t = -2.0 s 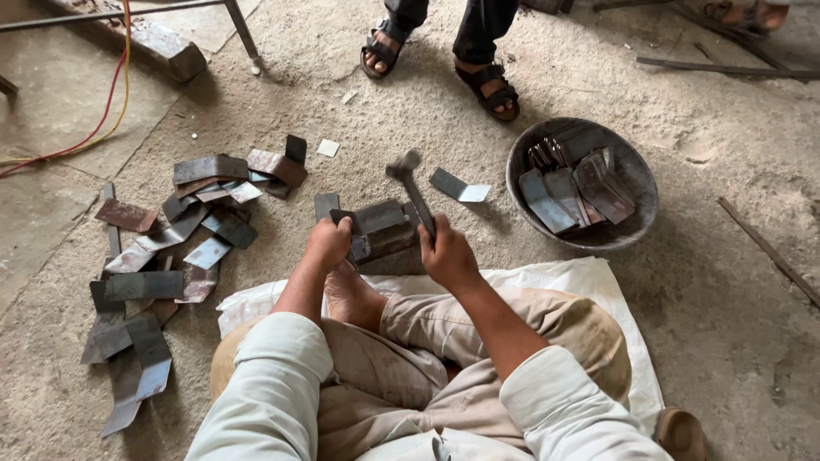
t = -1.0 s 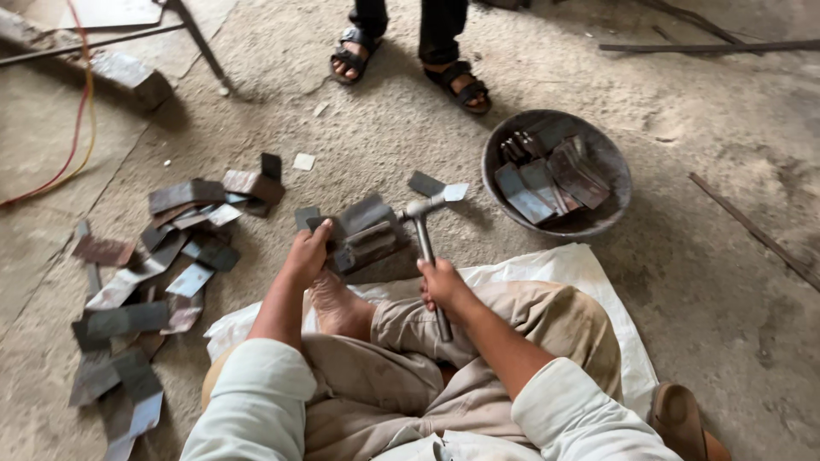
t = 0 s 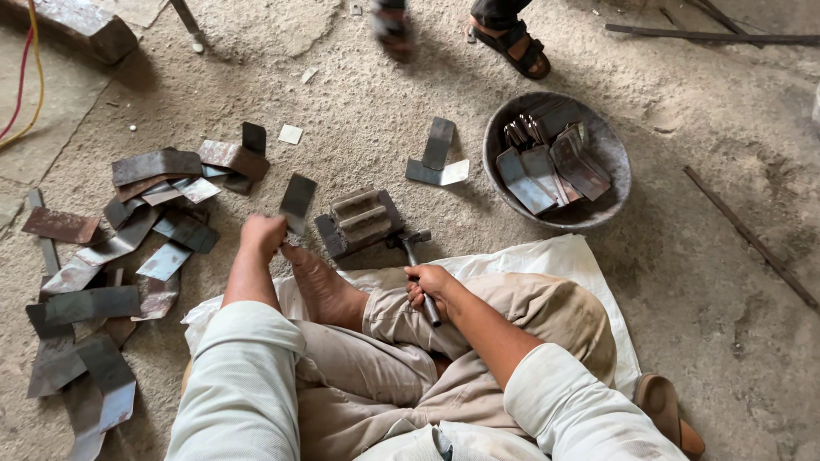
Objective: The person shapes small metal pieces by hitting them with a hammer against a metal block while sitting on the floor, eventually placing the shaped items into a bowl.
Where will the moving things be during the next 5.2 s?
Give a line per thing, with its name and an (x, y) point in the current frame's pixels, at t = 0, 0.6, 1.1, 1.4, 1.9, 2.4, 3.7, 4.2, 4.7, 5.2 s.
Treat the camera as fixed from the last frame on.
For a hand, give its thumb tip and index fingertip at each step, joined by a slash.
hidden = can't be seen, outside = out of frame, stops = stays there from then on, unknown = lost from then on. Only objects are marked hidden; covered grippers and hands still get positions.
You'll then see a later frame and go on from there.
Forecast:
metal hammer: (415, 269) (420, 265) (584, 200) (497, 216) (588, 182) (510, 127) (425, 193) (396, 212) (413, 270) (410, 274)
blue-gray bent metal strip: (296, 205) (358, 218) (357, 212) (356, 211) (357, 213) (355, 210) (353, 210) (347, 214) (382, 174) (442, 184)
left hand: (283, 220)/(282, 230) (322, 201)/(316, 213) (324, 204)/(314, 217) (322, 206)/(316, 222) (319, 207)/(312, 219) (317, 208)/(309, 221) (314, 208)/(305, 219) (312, 211)/(302, 223) (336, 197)/(351, 211) (254, 202)/(256, 212)
right hand: (405, 268)/(410, 278) (411, 266)/(417, 277) (514, 237)/(503, 219) (440, 253)/(429, 233) (475, 206)/(470, 212) (447, 191)/(451, 197) (418, 226)/(424, 223) (408, 243)/(416, 234) (405, 274)/(411, 286) (405, 278)/(413, 290)

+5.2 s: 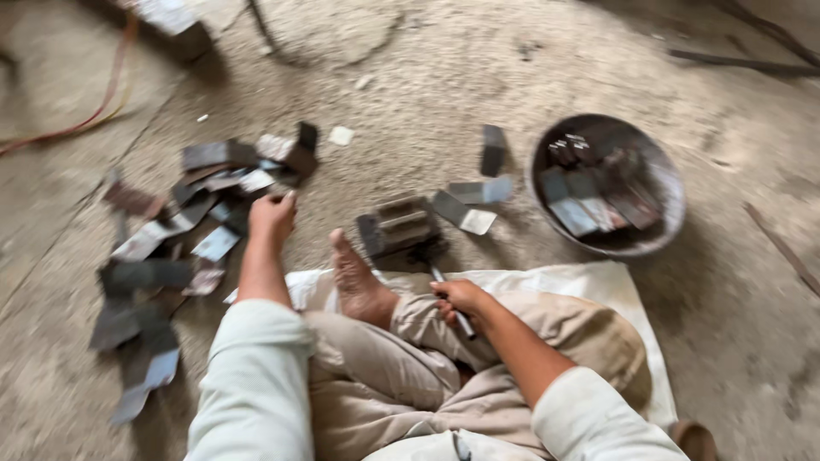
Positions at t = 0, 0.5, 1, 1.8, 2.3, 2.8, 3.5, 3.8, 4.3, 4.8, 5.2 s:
metal hammer: (438, 279) (442, 281) (434, 283) (428, 281) (431, 279) (674, 246) (614, 195) (421, 210) (424, 222) (472, 208) (456, 202)
rusty bent metal strip: (287, 152) (287, 152) (303, 162) (391, 209) (389, 208) (392, 210) (389, 211) (387, 215) stops
left hand: (298, 192)/(299, 201) (307, 165)/(302, 169) (299, 159)/(300, 164) (376, 232)/(373, 233) (364, 209)/(358, 221) (364, 209)/(356, 216) (359, 208)/(352, 219) (356, 210)/(348, 218) (354, 210)/(344, 219) stops
right hand: (433, 283)/(439, 295) (437, 286)/(441, 296) (424, 286)/(431, 293) (417, 286)/(427, 300) (424, 278)/(426, 292) (579, 238)/(576, 229) (497, 224)/(499, 225) (433, 238)/(435, 233) (439, 244)/(442, 243) (459, 240)/(460, 236) (452, 245)/(456, 240)

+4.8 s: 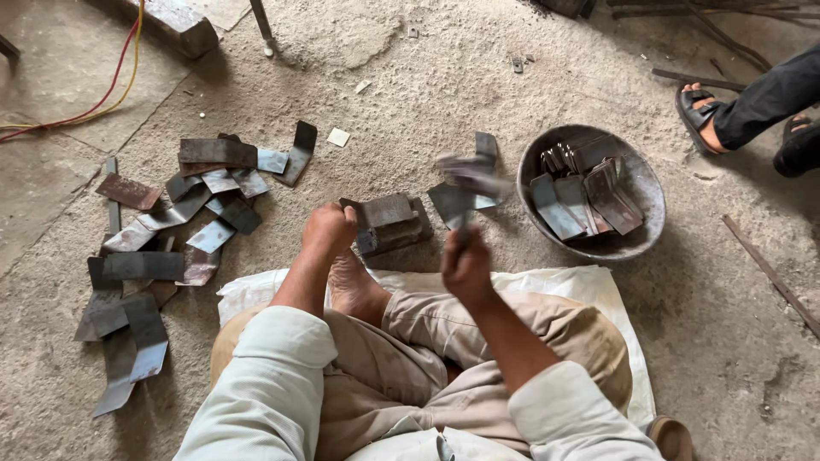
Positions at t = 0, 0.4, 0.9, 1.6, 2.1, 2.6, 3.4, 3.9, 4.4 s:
metal hammer: (466, 205) (451, 199) (465, 195) (447, 235) (423, 295) (428, 289) (421, 293) (432, 282) (658, 267)
rusty bent metal strip: (381, 210) (379, 213) (368, 205) (366, 198) (486, 194) stops
dark bent metal strip: (300, 152) (300, 152) (300, 152) (300, 152) (300, 152) (305, 146) (323, 151) (370, 215) (379, 208)
left hand: (351, 208)/(340, 216) (348, 209)/(337, 218) (333, 202)/(334, 214) (329, 199)/(329, 213) (367, 208)/(362, 210) (309, 171)/(298, 160) (314, 136)/(311, 135) (345, 212)/(333, 217) (351, 205)/(346, 214)
right hand: (453, 235)/(454, 231) (446, 239)/(451, 236) (459, 237)/(463, 232) (437, 267)/(444, 273) (414, 303)/(424, 310) (420, 297)/(429, 302) (413, 291)/(412, 303) (421, 279)/(424, 291) (573, 236)/(587, 242)

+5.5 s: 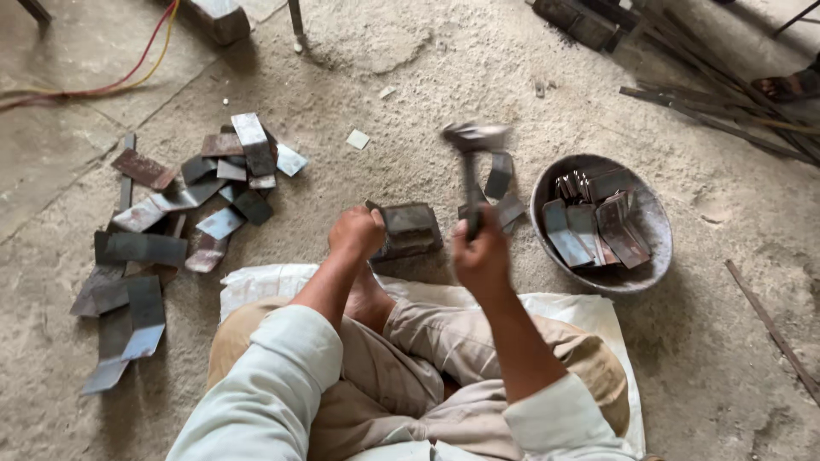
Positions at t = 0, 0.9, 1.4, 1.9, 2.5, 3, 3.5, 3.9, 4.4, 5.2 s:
metal hammer: (470, 177) (518, 213) (525, 206) (508, 194) (437, 228) (458, 294) (440, 293) (443, 302) (445, 296) (436, 297)
dark bent metal strip: (404, 218) (401, 217) (400, 220) (397, 218) (390, 218) (392, 207) (504, 230) stops
gray-brown bent metal strip: (254, 143) (254, 143) (254, 143) (254, 143) (254, 143) (254, 143) (254, 143) (254, 143) (265, 134) (307, 133)
left hand: (375, 210)/(366, 218) (374, 213)/(366, 221) (372, 213)/(363, 221) (370, 215)/(360, 221) (366, 214)/(354, 223) (368, 201)/(365, 214) (437, 234)/(441, 238) (357, 202)/(351, 208) (284, 163)/(263, 163) (304, 149)/(299, 152)
right hand: (463, 227)/(468, 217) (469, 234)/(475, 230) (489, 237)/(495, 234) (481, 232)/(488, 228) (446, 259)/(455, 245) (444, 302)/(453, 308) (430, 304)/(437, 312) (435, 305)/(437, 314) (439, 302)/(450, 311) (428, 301)/(438, 312)

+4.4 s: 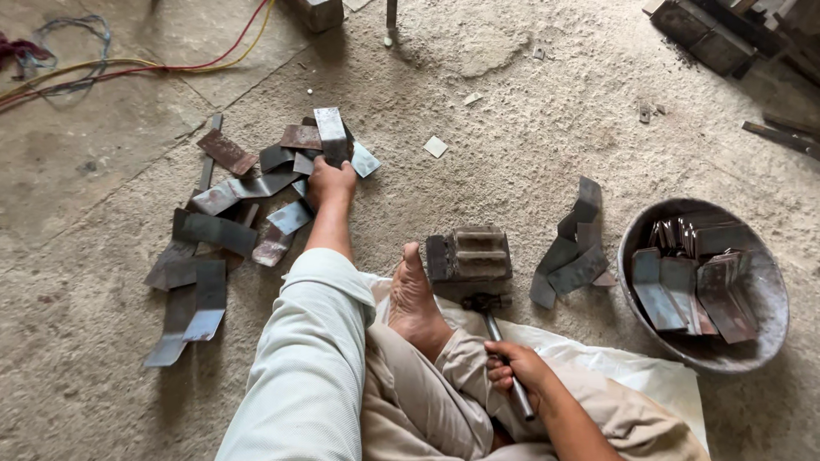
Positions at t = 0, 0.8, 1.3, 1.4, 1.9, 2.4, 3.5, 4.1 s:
metal hammer: (496, 338) (487, 337) (492, 334) (498, 341) (552, 316) outside (676, 300) (661, 280)
gray-brown bent metal strip: (332, 136) (372, 144) (467, 244) (465, 248) (465, 249) (463, 246) (457, 243) (456, 245)
left hand: (346, 165)/(325, 162) (370, 156)/(364, 158) (451, 260)/(450, 254) (444, 269)/(442, 262) (442, 243)/(425, 254) (435, 240)/(421, 244) (430, 243)/(418, 246) (427, 243)/(413, 246)
right hand: (489, 343)/(499, 355) (477, 341)/(487, 355) (483, 328)/(484, 342) (489, 331)/(491, 346) (527, 346)/(530, 347) (695, 421)/(721, 365) (591, 323)/(601, 319) (591, 316)/(599, 313)

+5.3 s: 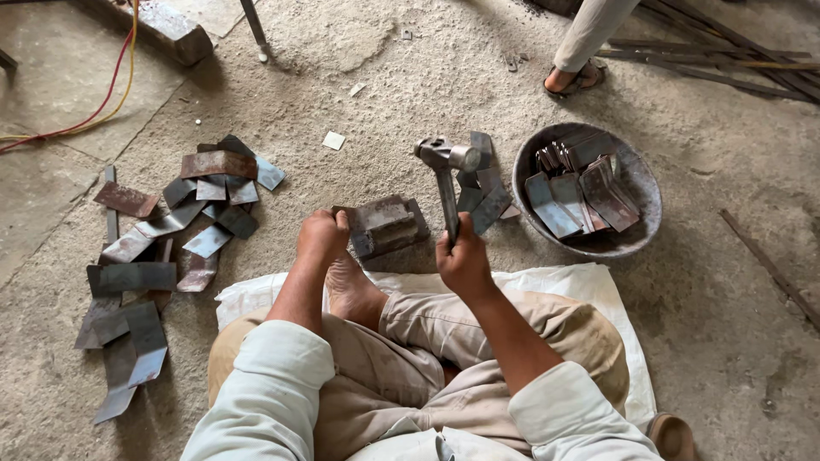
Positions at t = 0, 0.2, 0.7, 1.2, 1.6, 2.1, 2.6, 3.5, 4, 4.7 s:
metal hammer: (447, 192) (417, 216) (449, 266) (530, 205) (410, 216) (399, 225) (409, 228) (421, 288) (424, 292) (430, 284)
gray-brown bent metal strip: (373, 213) (369, 213) (364, 196) (382, 213) (376, 215) (372, 213) (368, 215) (421, 209) (453, 195) (497, 177)
left hand: (342, 214)/(334, 222) (339, 213)/(330, 221) (330, 201)/(326, 218) (347, 212)/(341, 222) (347, 208)/(342, 218) (347, 208)/(342, 219) (340, 207)/(338, 216) (384, 198)/(386, 219) (336, 202)/(334, 199) (213, 181)/(215, 189)
right hand: (444, 237)/(450, 232) (432, 251)/(440, 234) (441, 283)/(448, 287) (489, 236)/(493, 233) (420, 254)/(426, 237) (416, 262)/(422, 246) (420, 269)/(424, 255) (412, 302)/(420, 309) (416, 302)/(423, 309) (430, 296)/(431, 298)

